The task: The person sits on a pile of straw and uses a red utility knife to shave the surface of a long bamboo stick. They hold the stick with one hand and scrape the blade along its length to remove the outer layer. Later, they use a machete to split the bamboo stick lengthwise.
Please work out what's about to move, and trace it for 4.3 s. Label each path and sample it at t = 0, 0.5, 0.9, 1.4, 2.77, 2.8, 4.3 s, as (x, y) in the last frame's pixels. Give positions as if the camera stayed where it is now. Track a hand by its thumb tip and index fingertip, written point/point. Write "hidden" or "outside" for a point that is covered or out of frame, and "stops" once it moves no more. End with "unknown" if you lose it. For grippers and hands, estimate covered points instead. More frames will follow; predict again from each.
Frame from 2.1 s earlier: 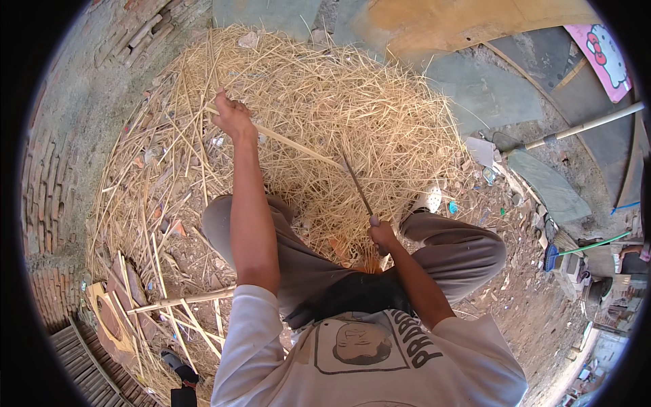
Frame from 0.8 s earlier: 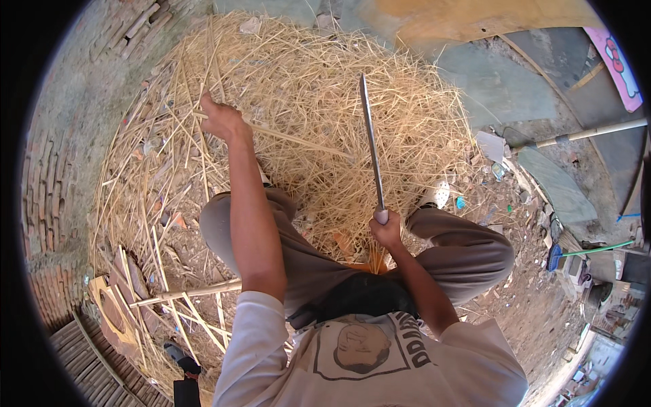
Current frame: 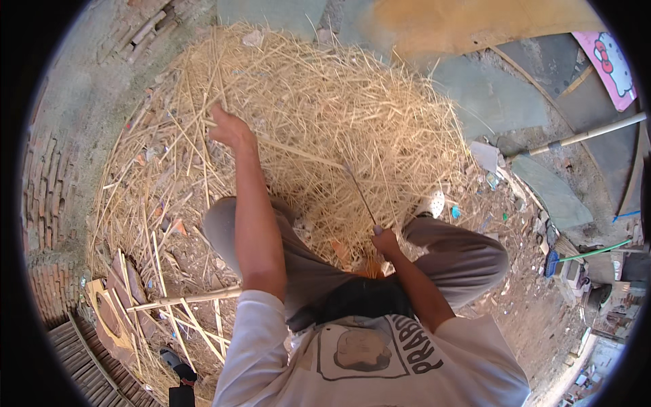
machete: (362, 197) (360, 197) (372, 157) (364, 183) (365, 188) (367, 183) (371, 154)
right hand: (375, 235)/(379, 237) (374, 231)/(378, 232) (372, 223)/(374, 222) (373, 226)/(376, 224) (371, 232)/(375, 234) (372, 230)/(376, 232) (373, 218)/(375, 222)

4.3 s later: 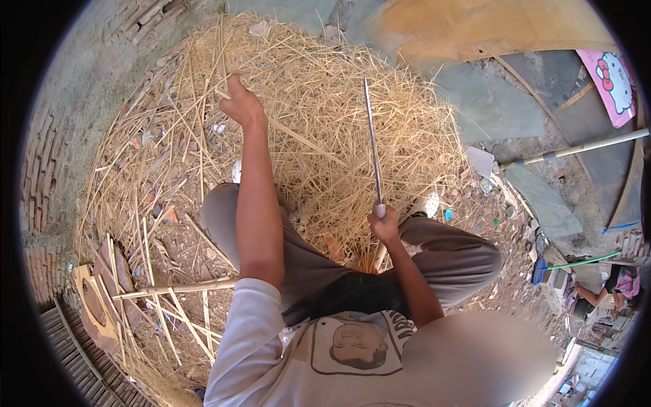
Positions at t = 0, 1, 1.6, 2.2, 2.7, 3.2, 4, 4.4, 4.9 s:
long bamboo strip: (281, 126) (294, 126) (319, 154) (337, 157) (334, 153) (337, 162) (304, 250) (349, 206) (426, 51)
machete: (374, 151) (538, 210) (428, 302) (423, 302) (423, 302) (423, 302) (423, 302) hidden hidden
red utility knife: hidden hidden hidden hidden hidden hidden (459, 276) (394, 249) (430, 129)
left hand: (234, 74)/(247, 92) (148, 109)/(172, 126) (99, 150)/(129, 153) (90, 146)/(124, 149) (79, 144)/(117, 147) (64, 164)/(101, 158) (45, 172)/(74, 198) outside/(230, 28) (372, 79)/(401, 106)
right hand: (372, 215)/(373, 219) (484, 268)/(484, 269) (407, 317)/(407, 321) (368, 296)/(374, 294) (357, 302)/(362, 298) (365, 302)/(372, 293) (465, 267)/(460, 266) (373, 266)/(375, 253) (405, 101)/(400, 107)

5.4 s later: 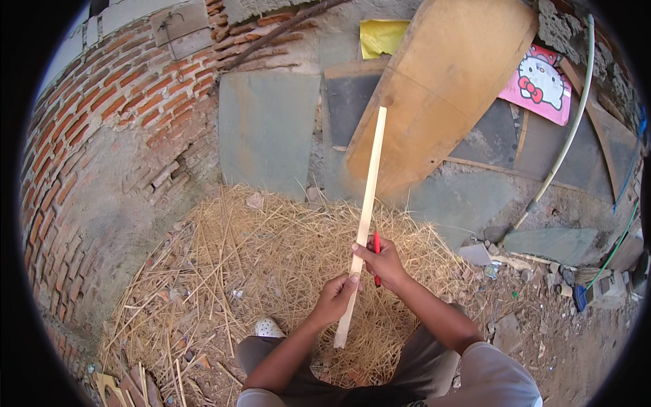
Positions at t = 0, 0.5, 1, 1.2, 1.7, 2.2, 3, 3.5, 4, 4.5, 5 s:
long bamboo strip: (364, 226) (365, 237) (349, 236) (380, 245) (361, 249) (343, 259) (347, 267) (352, 280) (366, 305) (351, 300) (350, 288)
red utility knife: (377, 256) (400, 244) (409, 238) (402, 244) (380, 253) (380, 239) (364, 260) (369, 256) (397, 230) (402, 239) (364, 275)
left hand: (354, 278)/(359, 287) (359, 270)/(365, 276) (349, 268)/(354, 269) (372, 285)/(376, 286) (359, 267)/(370, 269) (349, 265)/(358, 260) (355, 275)/(359, 271) (358, 296)/(363, 284) (365, 337)/(371, 326) (353, 323)/(358, 314) (360, 305)/(363, 295)
right hand: (353, 245)/(356, 247) (380, 246)/(385, 248) (398, 233)/(398, 240) (387, 229)/(387, 238) (364, 241)/(362, 251) (372, 244)/(379, 243) (351, 268)/(375, 263) (358, 265)/(379, 258) (386, 232)/(401, 236) (391, 238)/(406, 247) (353, 282)/(374, 275)

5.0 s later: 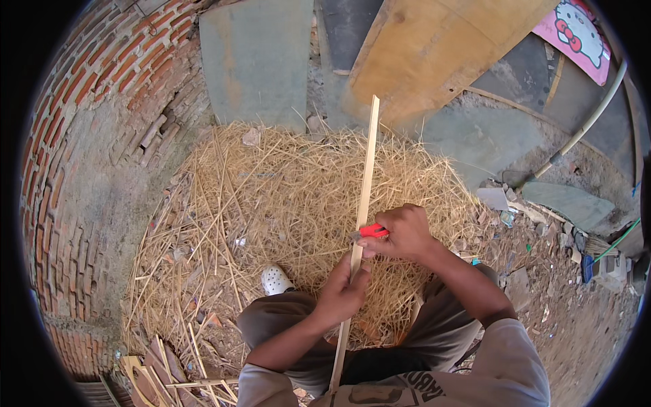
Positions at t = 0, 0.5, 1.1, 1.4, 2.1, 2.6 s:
long bamboo strip: (357, 247) (357, 243) (371, 261) (368, 255) (368, 255) (372, 269)
red utility knife: (374, 231) (374, 232) (403, 184) (389, 221) (384, 237) (395, 221)
left hand: (369, 270)/(373, 256) (368, 268)/(367, 253) (379, 293)/(380, 276) (376, 290)/(375, 273) (380, 288)/(378, 271) (380, 308)/(380, 289)
right hand: (361, 241)/(386, 230) (358, 248)/(385, 235) (386, 191)/(408, 192) (372, 233)/(396, 225) (369, 251)/(392, 241) (379, 232)/(402, 227)

